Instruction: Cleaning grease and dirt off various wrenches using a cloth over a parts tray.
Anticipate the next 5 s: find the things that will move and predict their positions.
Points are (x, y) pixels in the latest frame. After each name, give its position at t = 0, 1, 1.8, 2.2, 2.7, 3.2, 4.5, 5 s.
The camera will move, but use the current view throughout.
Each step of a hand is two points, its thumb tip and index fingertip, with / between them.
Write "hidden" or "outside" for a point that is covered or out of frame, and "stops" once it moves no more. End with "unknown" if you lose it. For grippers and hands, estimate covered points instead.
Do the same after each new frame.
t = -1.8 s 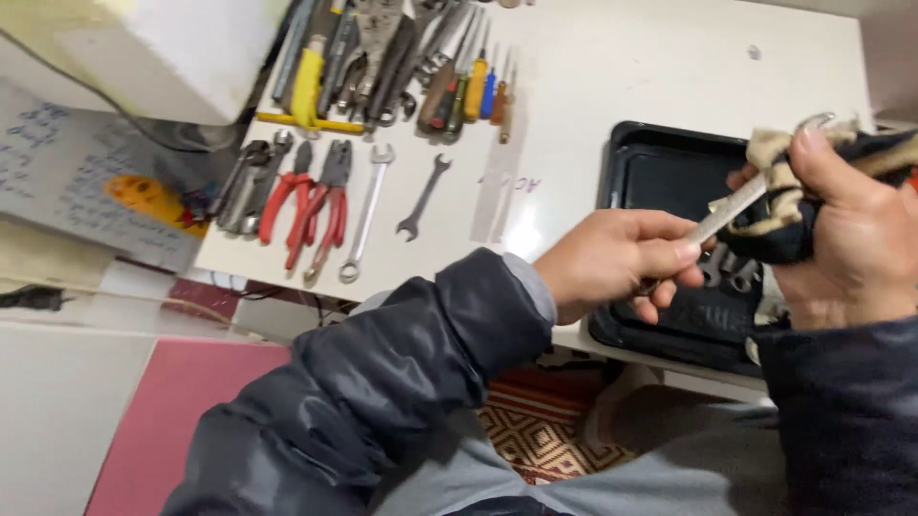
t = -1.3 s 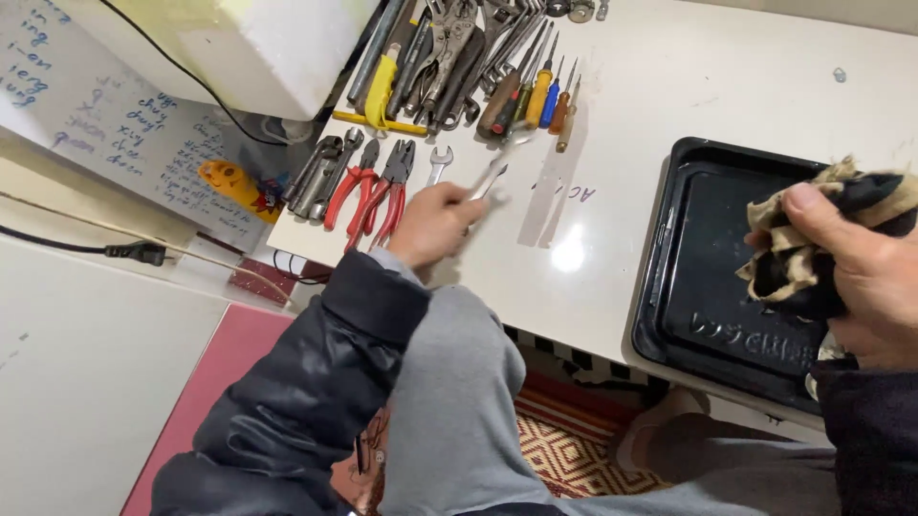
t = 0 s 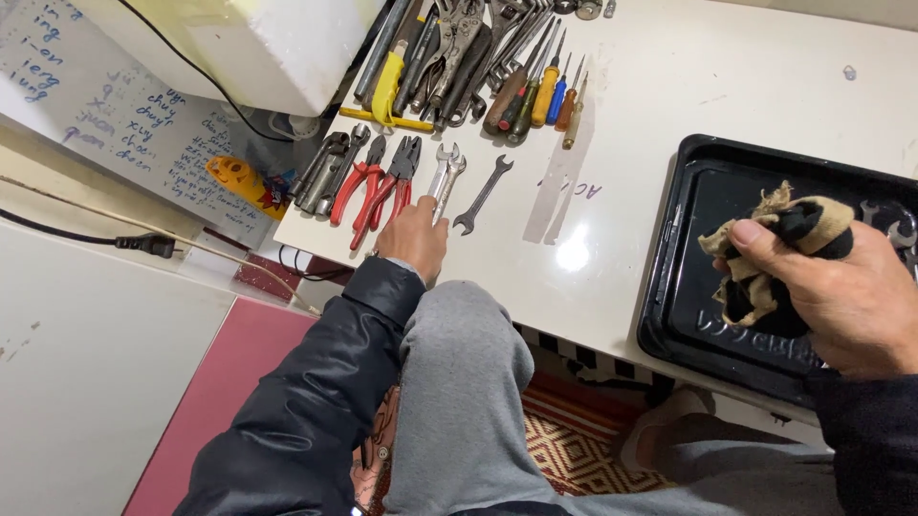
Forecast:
black and beige cloth: (775, 251) (763, 257) (738, 258) (738, 261) (731, 265) (746, 263) (815, 242) outside
dark double open-end wrench: (483, 195) (483, 195) (483, 195) (483, 195) (483, 195) (483, 195) (483, 195) (503, 184)
left hand: (443, 219)/(431, 209) (433, 223)/(428, 208) (447, 208)/(439, 214) (439, 206)/(431, 208) (433, 199)/(427, 205) (426, 198)/(420, 208) (452, 210)/(440, 207) (483, 211)/(463, 212)
right hand: (736, 224)/(734, 233) (721, 238)/(719, 251) (692, 243)/(698, 265) (692, 247)/(695, 268) (685, 251)/(688, 271) (703, 249)/(703, 266) (773, 219)/(771, 225) outside

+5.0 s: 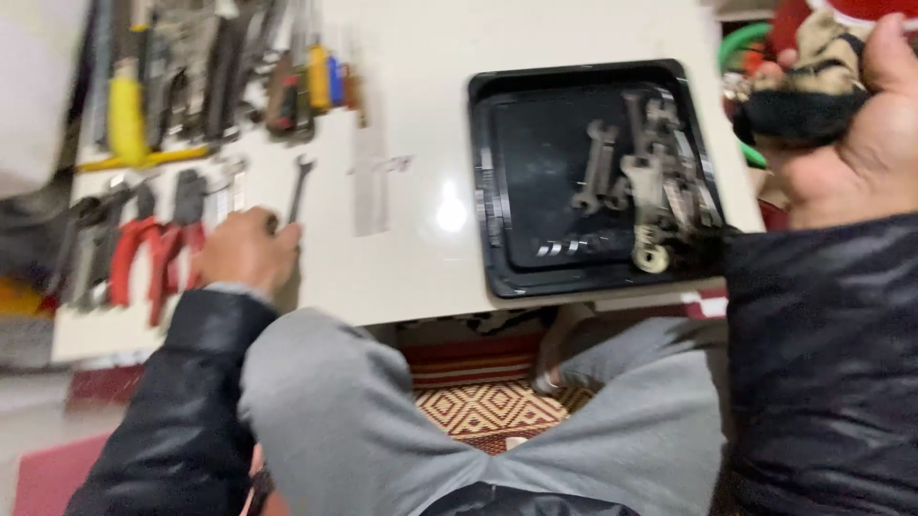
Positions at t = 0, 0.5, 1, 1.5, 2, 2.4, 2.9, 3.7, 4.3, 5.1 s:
black and beige cloth: (806, 89) (859, 113) (826, 116) (851, 96) (864, 107) (844, 113) (836, 111) (831, 112) (801, 108) (575, 85)
dark double open-end wrench: (298, 193) (321, 204) (354, 209) (370, 204) stops
wide flat ratchet wrench: (647, 212) (647, 212) (647, 212) (647, 212) (647, 212) (647, 212) (652, 204) (633, 190) (623, 195) (528, 125)
left hand: (293, 228)/(275, 237) (321, 234)/(306, 244) (351, 235)/(331, 241) (525, 191)/(491, 187) (598, 208)/(557, 192) (623, 212)/(589, 219) (656, 236)/(615, 245) (644, 231)/(621, 222) (605, 223)/(602, 215) (517, 160)/(534, 187)
right hand: (894, 22)/(816, 33) outside/(891, 53) (892, 57)/(851, 50) (916, 46)/(888, 56) (917, 62)/(908, 51) (901, 60)/(877, 40) (890, 51)/(881, 31) (891, 51)/(869, 52) (865, 56)/(839, 57) (534, 67)/(545, 55)

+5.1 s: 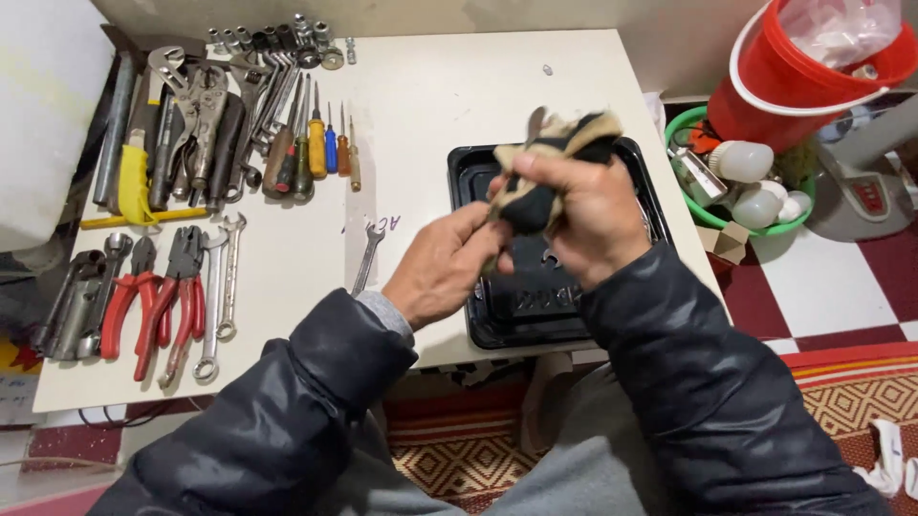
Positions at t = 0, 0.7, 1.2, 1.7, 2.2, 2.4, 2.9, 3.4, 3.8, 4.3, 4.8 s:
black and beige cloth: (548, 169) (491, 167) (527, 115) (458, 121) (467, 173) (483, 160) (479, 170) (529, 126) (506, 155) (535, 125) (525, 170)
wide flat ratchet wrench: (509, 201) (450, 210) (438, 181) (413, 172) (435, 195) (452, 186) (440, 196) (472, 185) (463, 195) (455, 174) (464, 194)
left hand: (501, 228)/(516, 250) (438, 197)/(433, 255) (415, 179)/(434, 221) (401, 180)/(428, 210) (424, 195)/(451, 215) (445, 191)/(458, 224) (432, 192)/(445, 227) (461, 199)/(473, 229) (449, 203)/(457, 236) (440, 188)/(462, 206) (451, 191)/(465, 226)
right hand: (514, 155)/(523, 145) (472, 128)/(475, 136) (541, 79)/(556, 89) (469, 152)/(448, 110) (462, 128)/(461, 125) (499, 94)/(496, 102) (475, 139)/(478, 120) (583, 78)/(560, 88) (490, 118)/(505, 119) (594, 66)/(542, 77) (510, 115)/(504, 120)

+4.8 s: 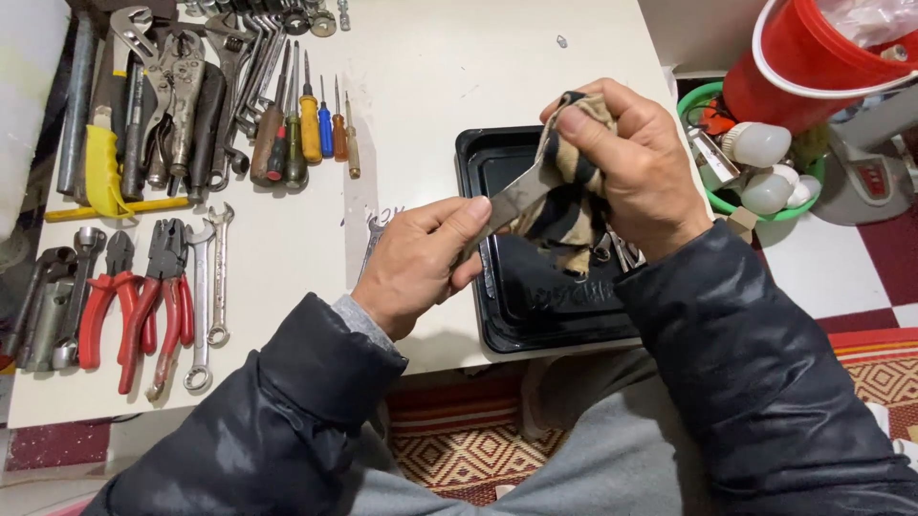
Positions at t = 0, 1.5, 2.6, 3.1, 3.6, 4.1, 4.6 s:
black and beige cloth: (571, 179) (522, 146) (531, 173) (592, 129) (579, 157) (554, 176) (603, 145)
wide flat ratchet wrench: (502, 206) (482, 216) (493, 208) (523, 208) (532, 216) (500, 206) (505, 185)
left hand: (485, 202)/(498, 239) (465, 179)/(501, 218) (491, 214)/(511, 218) (501, 228)/(517, 231) (519, 230)/(537, 236) (494, 211)/(512, 219) (495, 204)/(510, 202)
right hand: (558, 115)/(549, 119) (521, 139)/(511, 120) (510, 186)/(515, 155) (588, 102)/(585, 107) (563, 114)/(579, 134) (538, 158)/(537, 139) (637, 81)/(627, 111)

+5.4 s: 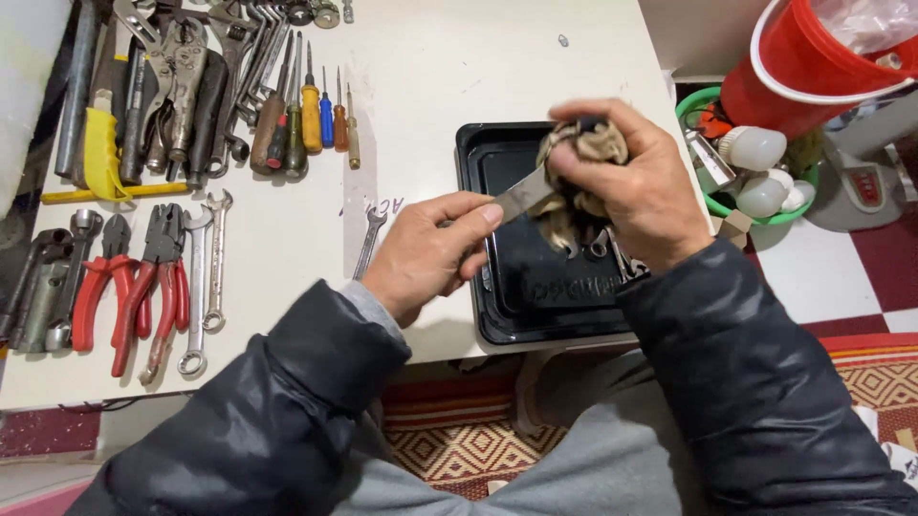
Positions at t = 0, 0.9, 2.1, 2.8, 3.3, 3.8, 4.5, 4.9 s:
black and beige cloth: (578, 172) (553, 144) (532, 166) (493, 209) (546, 161) (584, 158) (540, 165) (533, 178)
wide flat ratchet wrench: (514, 201) (438, 208) (481, 217) (479, 213) (481, 209) (473, 205) (493, 235) (493, 236)
left hand: (498, 211)/(512, 215) (421, 133)/(475, 158) (506, 222)/(480, 253) (484, 250)/(489, 230) (505, 229)/(503, 235) (478, 196)/(499, 192) (503, 212)/(522, 233) (506, 211)/(511, 240)
right hand: (551, 161)/(553, 122) (551, 162)/(578, 89) (537, 169)/(531, 132) (500, 219)/(488, 190) (532, 166)/(544, 109) (570, 138)/(614, 110) (542, 148)/(536, 150) (522, 176)/(512, 140)

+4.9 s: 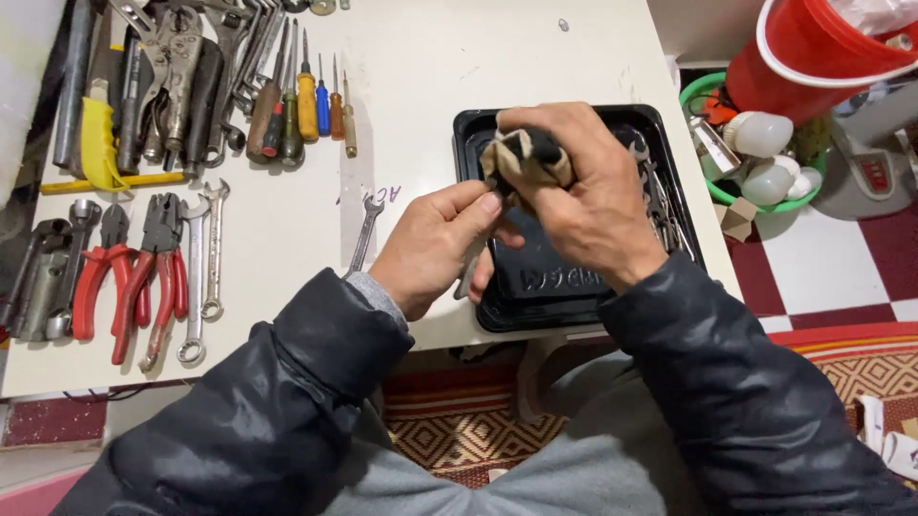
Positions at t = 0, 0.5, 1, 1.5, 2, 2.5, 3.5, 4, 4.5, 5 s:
black and beige cloth: (525, 162) (542, 150) (546, 157) (591, 165) (583, 183) (603, 177) (550, 172) (544, 168) (570, 173) (543, 168)
wide flat ratchet wrench: (486, 222) (494, 218) (500, 211) (489, 222) (498, 231) (519, 207) (507, 202) (504, 207) (507, 215) (502, 216)
left hand: (499, 196)/(505, 226) (506, 201)/(521, 224) (504, 209)/(525, 209) (490, 216)/(521, 225) (489, 233)/(508, 252) (508, 209)/(537, 213) (508, 209)/(511, 222) (505, 218)/(495, 228) (510, 227)/(500, 226) (503, 228)/(492, 225)
right hand: (514, 160)/(504, 123) (515, 140)/(526, 115) (508, 149)/(530, 134) (560, 164)/(567, 127) (546, 161)/(560, 203) (593, 118)/(581, 158) (527, 162)/(534, 116) (513, 151)/(521, 144) (555, 109)/(549, 145) (527, 137)/(541, 167)

